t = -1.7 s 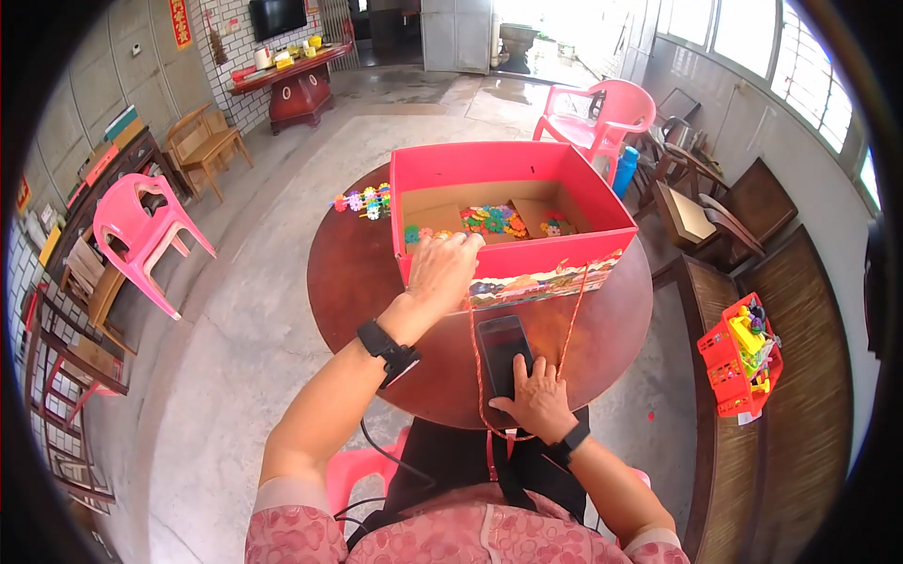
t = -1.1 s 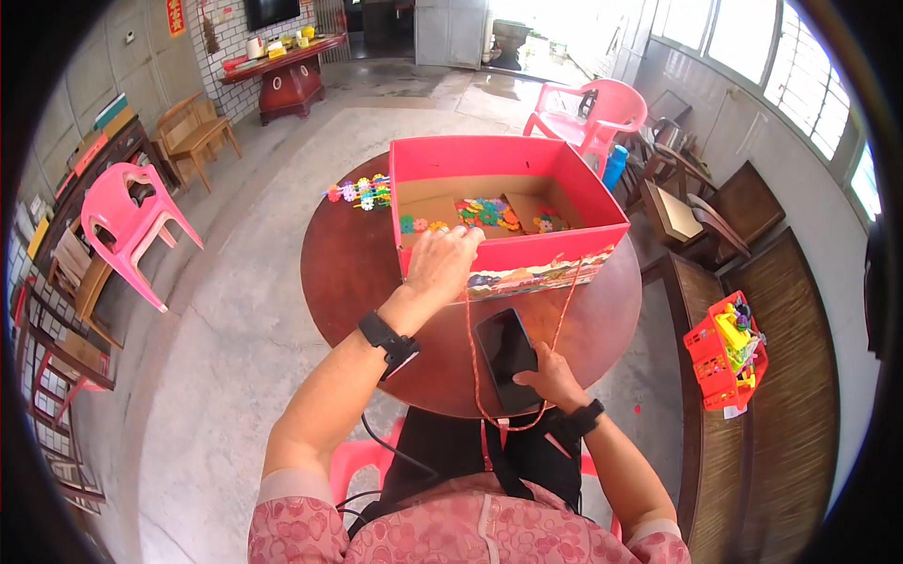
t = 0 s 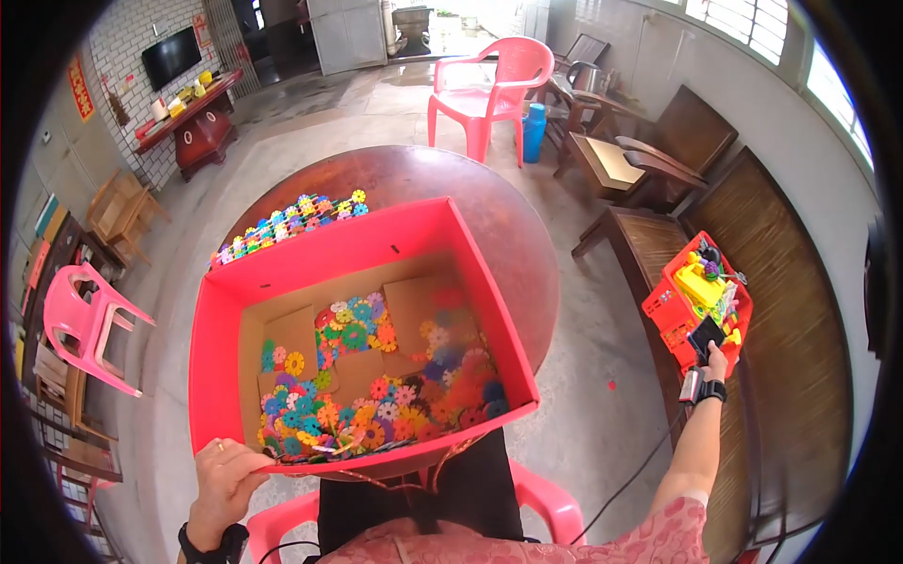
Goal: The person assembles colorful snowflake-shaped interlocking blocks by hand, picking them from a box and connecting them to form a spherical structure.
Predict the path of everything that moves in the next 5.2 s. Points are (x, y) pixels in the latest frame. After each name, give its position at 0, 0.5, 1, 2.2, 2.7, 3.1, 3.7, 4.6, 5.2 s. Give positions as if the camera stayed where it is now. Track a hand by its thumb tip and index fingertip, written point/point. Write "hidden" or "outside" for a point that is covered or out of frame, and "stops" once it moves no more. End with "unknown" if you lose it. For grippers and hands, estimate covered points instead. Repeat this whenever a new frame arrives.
red cardboard box of blocks: (360, 343) (357, 340) (365, 340) (324, 364) (341, 346) (352, 347) (348, 354) (326, 355) (326, 355)
multicolored snowflake block ball: (336, 444) (336, 444) (336, 444) (336, 444) (336, 444) (336, 444) (342, 429) (332, 293) (284, 258)
left hand: (270, 476)/(266, 466) (257, 478)/(251, 467) (246, 464)/(248, 459) (297, 262)/(307, 253) (328, 262)/(336, 261) (322, 278)/(329, 275) (319, 282)/(323, 276) (335, 271)/(346, 272) (287, 224)/(307, 214)
right hand: (711, 339)/(708, 342) (719, 337)/(719, 336) (714, 343)/(715, 345) (317, 310)/(304, 299) (358, 332)/(327, 310) (386, 345)/(357, 314) (370, 419)/(340, 406) (352, 249)/(360, 255) (393, 323)/(379, 314)

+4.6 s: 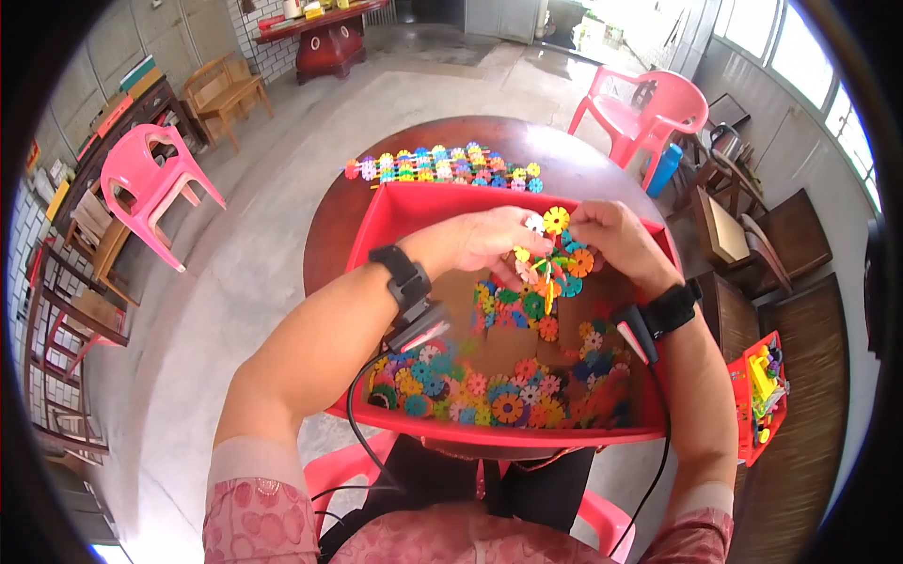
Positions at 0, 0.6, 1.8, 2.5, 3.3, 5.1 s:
multicolored snowflake block ball: (553, 262) (551, 211) (547, 201) (519, 167) (544, 215) (518, 241)
light orange snowflake block: (547, 329) (547, 329) hidden (601, 215) (613, 192) (570, 295)
left hand: (555, 241)/(551, 244) (553, 176)/(563, 174) (541, 175)/(550, 174) (479, 107)/(532, 130) (532, 152)/(550, 161) (529, 181)/(544, 187)
right hand: (575, 227)/(576, 234) (552, 306)/(540, 292) (546, 310)/(544, 306) (615, 207)/(609, 203) (619, 193)/(613, 189) (618, 197)/(612, 194)

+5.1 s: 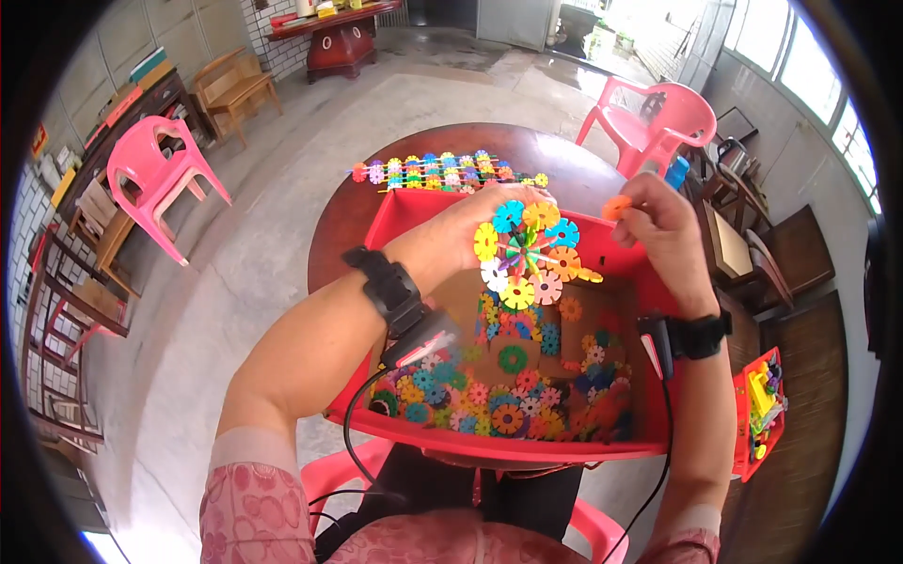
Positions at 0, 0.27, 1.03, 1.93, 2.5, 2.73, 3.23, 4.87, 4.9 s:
multicolored snowflake block ball: (526, 254) (532, 259) (554, 207) (552, 200) stops
red-orange snowflake block: (617, 207) (607, 236) (628, 201) (619, 211) stops
left hand: (540, 193)/(554, 200) (548, 187)/(559, 214) (546, 180)/(564, 194) (537, 146)/(565, 171) (532, 142)/(570, 175) (534, 143)/(568, 175) (531, 151)/(563, 165) (525, 133)/(572, 169) (524, 133)/(573, 169)
right hand: (628, 213)/(622, 210) (607, 244)/(604, 235) (636, 204)/(637, 204) (631, 216)/(637, 211) (628, 216)/(638, 209) (627, 215)/(640, 209) (635, 218)/(641, 210) stops

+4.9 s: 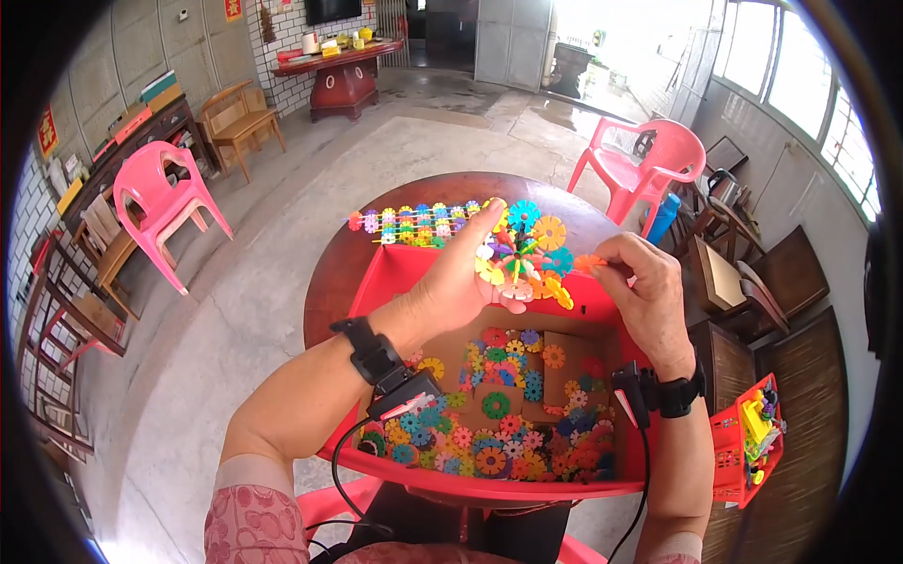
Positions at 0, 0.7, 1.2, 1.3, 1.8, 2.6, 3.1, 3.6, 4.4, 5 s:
multicolored snowflake block ball: (521, 255) (522, 264) (524, 269) (525, 272) (519, 248) (534, 264) (528, 266) (530, 293) (536, 303) (537, 291)
red-orange snowflake block: (588, 264) (582, 268) (581, 275) (574, 280) (565, 261) (578, 284) (576, 283) (572, 324) (579, 333) (582, 317)
left hand: (496, 197)/(543, 229) (498, 205)/(541, 246) (509, 235)/(535, 255) (510, 239)/(533, 255) (508, 204)/(529, 219) (522, 209)/(542, 224) (510, 209)/(536, 232) (525, 225)/(547, 247) (532, 256)/(552, 285) (532, 258)/(537, 271)
right hand: (601, 271)/(607, 260) (595, 275)/(597, 268) (594, 279)/(597, 272) (586, 281)/(593, 276) (584, 282)/(591, 270) (523, 359)/(512, 346) (571, 304)/(566, 294) (608, 270)/(610, 263) (601, 270)/(601, 259) (603, 271)/(604, 258)

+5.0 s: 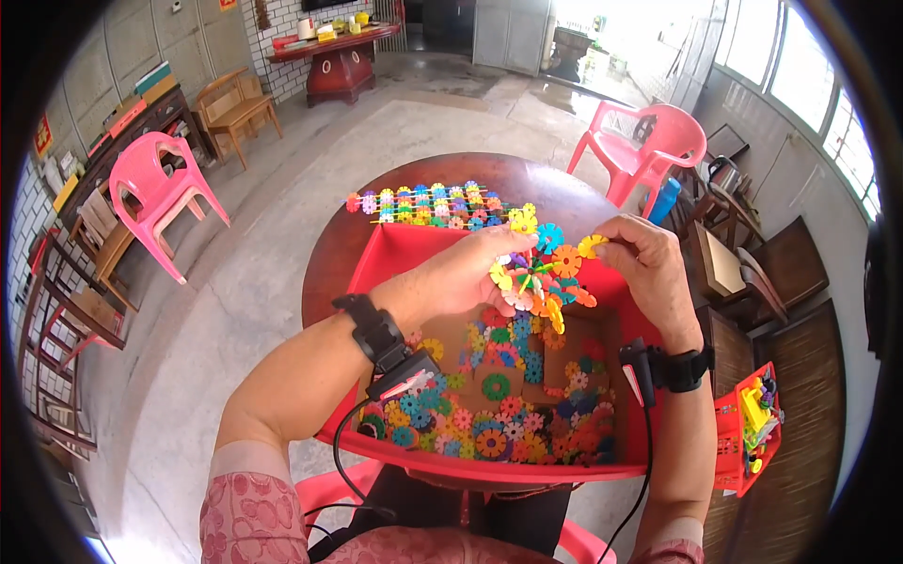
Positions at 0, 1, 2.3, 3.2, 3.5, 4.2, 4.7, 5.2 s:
multicolored snowflake block ball: (538, 269) (534, 295) (524, 305) (509, 324) (511, 328) (501, 331) (519, 282) (534, 262)
red-orange snowflake block: (583, 296) (572, 336) (558, 348) (534, 371) (540, 376) (521, 379) (543, 317) hidden
yellow snowflake block: (591, 247) (579, 251) (568, 263) (556, 287) (555, 290) (544, 295) (552, 243) (568, 252)
left hand: (532, 235)/(538, 249) (537, 239)/(546, 272) (542, 287)/(550, 280) (533, 298)/(531, 294) (541, 306)/(541, 300) (528, 307)/(532, 300) (525, 254)/(525, 247) (533, 218)/(534, 213)
right hand: (605, 249)/(605, 237) (590, 254)/(589, 242) (582, 264)/(580, 251) (569, 289)/(565, 277) (566, 290)/(566, 279) (552, 300)/(554, 288) (579, 235)/(569, 236) (582, 257)/(578, 237)

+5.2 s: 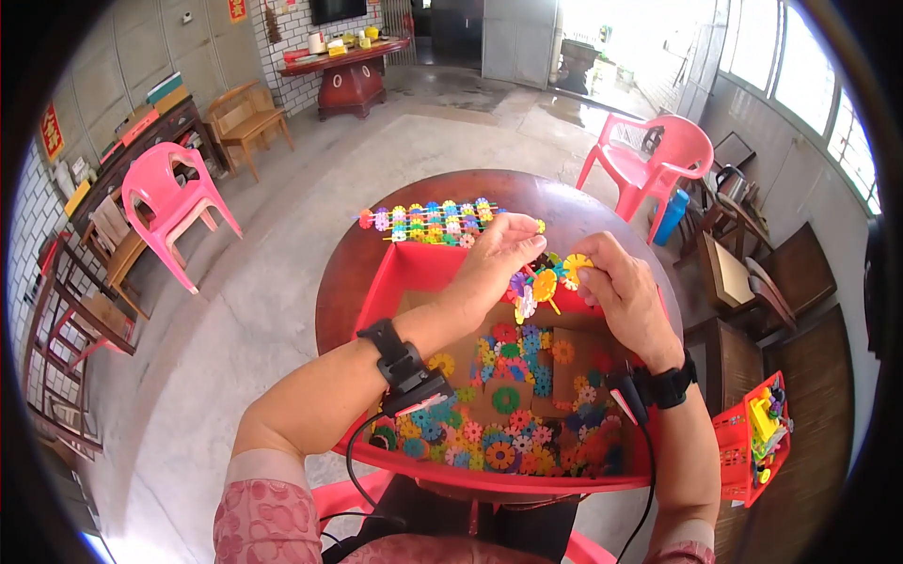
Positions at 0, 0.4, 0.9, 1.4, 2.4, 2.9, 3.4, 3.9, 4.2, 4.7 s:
multicolored snowflake block ball: (543, 279) (546, 271) (550, 249) (550, 257) (534, 244) (544, 254) (539, 273) (542, 305) stops
red-orange snowflake block: hidden hidden hidden hidden (560, 288) (563, 301) (534, 322) (515, 350) stops
yellow snowflake block: (576, 269) (590, 262) (592, 262) (586, 260) (587, 238) (588, 229) (589, 265) (590, 311) (587, 324) (590, 318)
yellow snowflake block: hidden hidden hidden hidden hidden hidden (626, 255) (599, 270) (593, 281) (587, 284)
left hand: (543, 237)/(543, 232) (551, 257)/(552, 242) (548, 249)/(554, 215) (549, 257)/(551, 231) (530, 233)/(528, 216) (539, 248)/(538, 227) (545, 262)/(558, 243) (553, 292)/(565, 274) (555, 292)/(563, 274) (544, 291)/(556, 282)
right hand: (590, 274)/(585, 254) (597, 271)/(601, 256) (596, 275)/(607, 268) (592, 271)/(600, 268) (558, 409)/(552, 393) (551, 410)/(550, 407) (629, 258)/(623, 252) (613, 270)/(611, 258) (606, 279)/(602, 267) (601, 281)/(597, 271)

